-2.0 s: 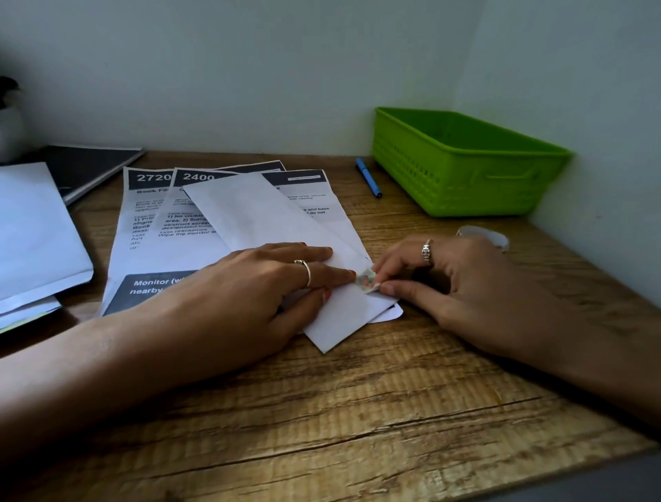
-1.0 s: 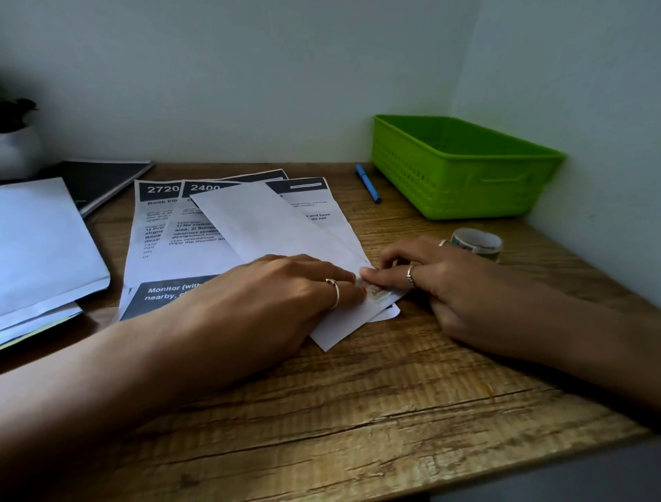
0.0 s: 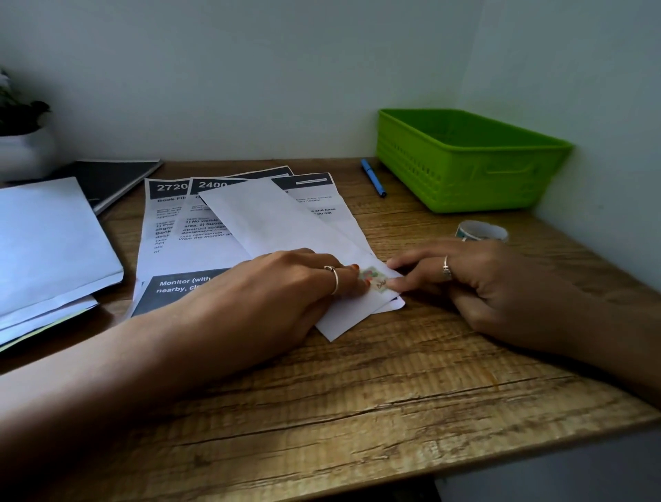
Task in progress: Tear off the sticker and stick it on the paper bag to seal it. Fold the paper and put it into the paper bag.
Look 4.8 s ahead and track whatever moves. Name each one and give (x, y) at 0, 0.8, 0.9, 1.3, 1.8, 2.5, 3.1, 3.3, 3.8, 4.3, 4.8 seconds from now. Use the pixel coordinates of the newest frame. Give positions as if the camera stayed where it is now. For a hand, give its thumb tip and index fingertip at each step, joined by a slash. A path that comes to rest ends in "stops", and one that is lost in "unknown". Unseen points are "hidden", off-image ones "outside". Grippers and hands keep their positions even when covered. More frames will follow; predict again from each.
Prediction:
small patterned sticker: (375, 278) (375, 278) (375, 278) (375, 278) (375, 278) (403, 236) hidden hidden hidden hidden hidden
white paper envelope: (295, 236) (290, 230) (290, 229) (310, 239) (298, 240) (331, 221) (512, 93) (502, 112) (505, 133) (471, 140) (471, 140)
left hand: (352, 286)/(380, 277) (343, 287)/(357, 261) (342, 286)/(358, 261) (320, 244)/(335, 202) (295, 263)/(247, 208) (283, 222)/(236, 172) (331, 268)/(306, 207) (335, 267)/(313, 215) (334, 273)/(315, 218) (340, 269)/(316, 214) (351, 284)/(321, 224)
right hand: (448, 289)/(380, 287) (429, 284)/(348, 275) (437, 290)/(357, 283) (398, 247)/(375, 247) (314, 241)/(314, 205) (361, 233)/(340, 180) (528, 102)/(516, 104) (516, 111)/(509, 112) (496, 127)/(514, 132) (531, 87)/(560, 76) (356, 87)/(369, 71)

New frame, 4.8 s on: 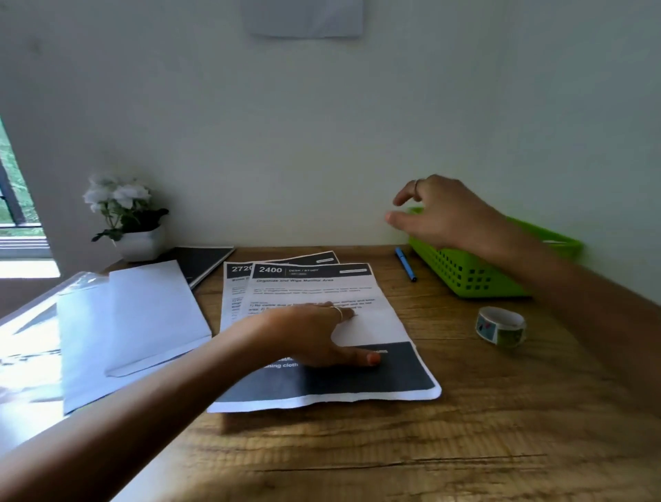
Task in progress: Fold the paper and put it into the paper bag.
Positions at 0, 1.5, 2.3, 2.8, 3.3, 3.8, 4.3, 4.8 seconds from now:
printed paper sheet numbered 2400: (320, 319) (328, 336) (326, 340) (321, 349) (324, 352) (321, 348) (323, 340) (324, 340)
left hand: (379, 359)/(356, 306) (288, 318)/(264, 250) (299, 309)/(271, 296) (296, 308)/(303, 293) (301, 303)/(310, 285) (298, 308)/(304, 288) stops
right hand: (382, 212)/(392, 198) (369, 283)/(375, 245) (376, 303)/(354, 298) (318, 312)/(330, 299) (301, 304)/(300, 287) (322, 294)/(323, 285) (337, 285)/(315, 253) (317, 303)/(319, 282)

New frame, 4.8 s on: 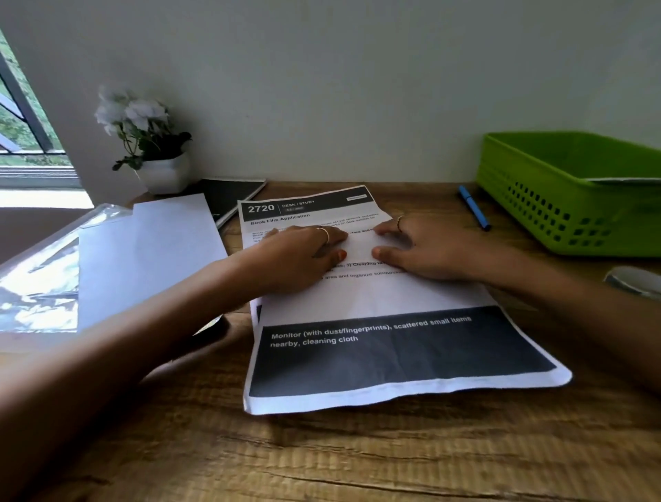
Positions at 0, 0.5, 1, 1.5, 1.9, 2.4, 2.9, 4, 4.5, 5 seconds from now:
printed paper sheet numbered 2400: (377, 295) (373, 291) (372, 275) (378, 277) (374, 281) (375, 286) (366, 287) stops
left hand: (345, 250)/(349, 227) (341, 254)/(338, 212) (343, 232)/(331, 191) (354, 261)/(349, 233) (364, 262)/(356, 228) (367, 264)/(368, 233) (368, 260)/(368, 235) (368, 273)/(361, 239) (372, 267)/(343, 234) (377, 269)/(369, 236)
right hand: (369, 249)/(370, 224) (393, 252)/(400, 222) (418, 227)/(423, 209) (451, 249)/(437, 239) (417, 268)/(403, 244) (382, 276)/(367, 241) (363, 273)/(354, 238) (372, 269)/(382, 237) (408, 268)/(439, 249) (373, 271)/(367, 237)

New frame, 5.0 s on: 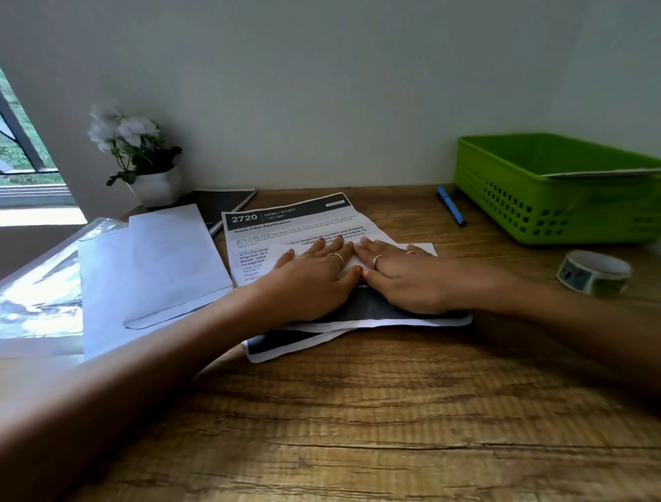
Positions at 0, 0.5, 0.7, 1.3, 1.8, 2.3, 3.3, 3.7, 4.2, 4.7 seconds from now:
printed paper sheet numbered 2400: (356, 284) (355, 282) (353, 278) (352, 263) (356, 260) (361, 272) (354, 284) (354, 280) (364, 277) (365, 278)
left hand: (362, 264)/(354, 235) (359, 268)/(352, 238) (350, 266)/(347, 237) (355, 263)/(354, 188) (340, 245)/(348, 232) (354, 273)/(363, 259) (345, 288)/(357, 256) (344, 286)/(354, 253) (355, 287)/(354, 252) (355, 292)/(354, 255)
right hand: (358, 267)/(352, 237) (398, 264)/(397, 235) (402, 265)/(401, 237) (411, 242)/(397, 206) (423, 255)/(409, 255) (404, 291)/(402, 282) (363, 291)/(349, 253) (365, 290)/(348, 252) (384, 283)/(371, 255) (386, 274)/(406, 256)

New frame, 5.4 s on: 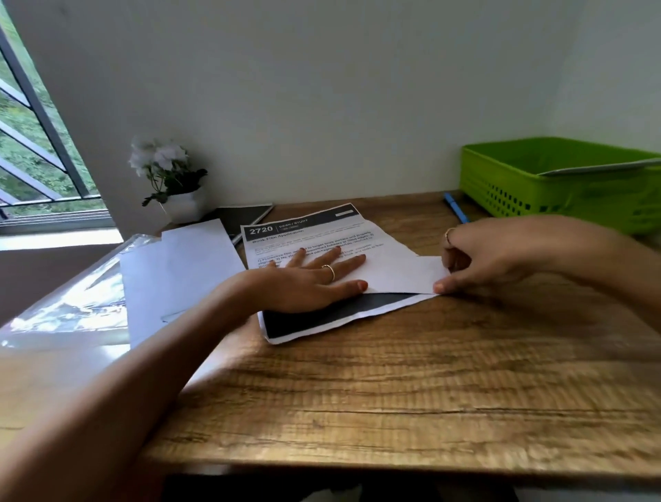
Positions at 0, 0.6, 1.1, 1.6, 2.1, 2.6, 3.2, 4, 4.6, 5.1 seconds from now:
printed paper sheet numbered 2400: (370, 274) (366, 273) (371, 262) (362, 237) (352, 241) (355, 240) (353, 247) (357, 240) (363, 233) (393, 206)
white paper envelope: (200, 261) (200, 261) (200, 261) (200, 261) (200, 261) (195, 254) (198, 257) (189, 254) (201, 242) (230, 125)
left hand: (365, 284)/(364, 254) (370, 285)/(359, 244) (367, 264)/(357, 219) (345, 224)/(336, 207) (225, 299)/(225, 268) (229, 294)/(236, 268) (224, 286)/(231, 267) (231, 316)/(240, 271) (205, 220)/(191, 241) (157, 42)/(169, 41)
right hand: (428, 294)/(451, 276) (425, 285)/(416, 250) (429, 278)/(430, 245) (420, 238)/(402, 224) (408, 259)/(396, 232) (433, 269)/(405, 236) (431, 276)/(404, 241) (435, 271)/(406, 235) (419, 258)/(410, 226) (439, 217)/(436, 204)

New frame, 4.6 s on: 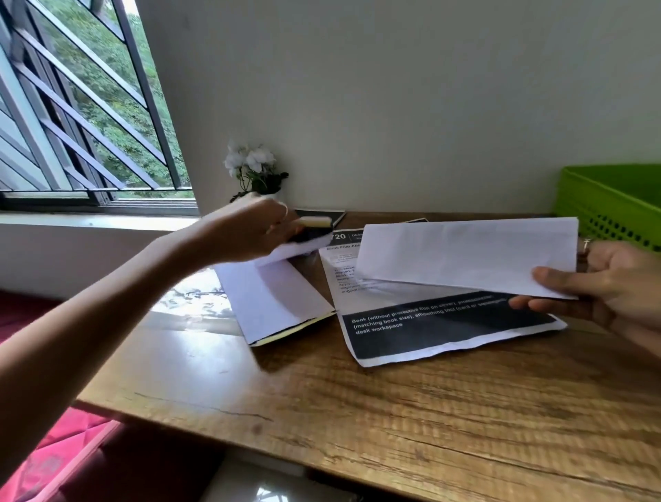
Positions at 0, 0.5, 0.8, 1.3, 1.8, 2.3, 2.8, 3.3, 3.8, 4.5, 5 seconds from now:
printed paper sheet numbered 2400: (467, 255) (495, 228) (504, 224) (509, 237) (533, 218) (557, 246) (552, 270) (544, 269) (530, 252) (527, 257) (532, 255)
white paper envelope: (294, 243) (336, 136) (345, 187) (372, 250) (397, 240) (378, 239) (381, 244) (380, 243) (377, 243) (398, 259) (392, 251)
left hand: (300, 223)/(286, 242) (289, 59)/(297, 56) (297, 173)/(282, 101) (328, 258)/(327, 254) (392, 266)/(406, 257) (434, 272)/(432, 245) (428, 268)/(442, 245) (435, 257)/(445, 236) (447, 237)/(462, 225) (386, 277)/(447, 229) (377, 276)/(440, 237)
right hand: (545, 293)/(514, 252) (549, 245)/(549, 231) (557, 240)/(557, 223) (554, 243)/(555, 221) (600, 226)/(601, 199) (644, 239)/(624, 220) (627, 256)/(609, 221) (616, 261)/(601, 235) (596, 250)/(602, 212) (584, 264)/(570, 219) (597, 256)/(577, 211)

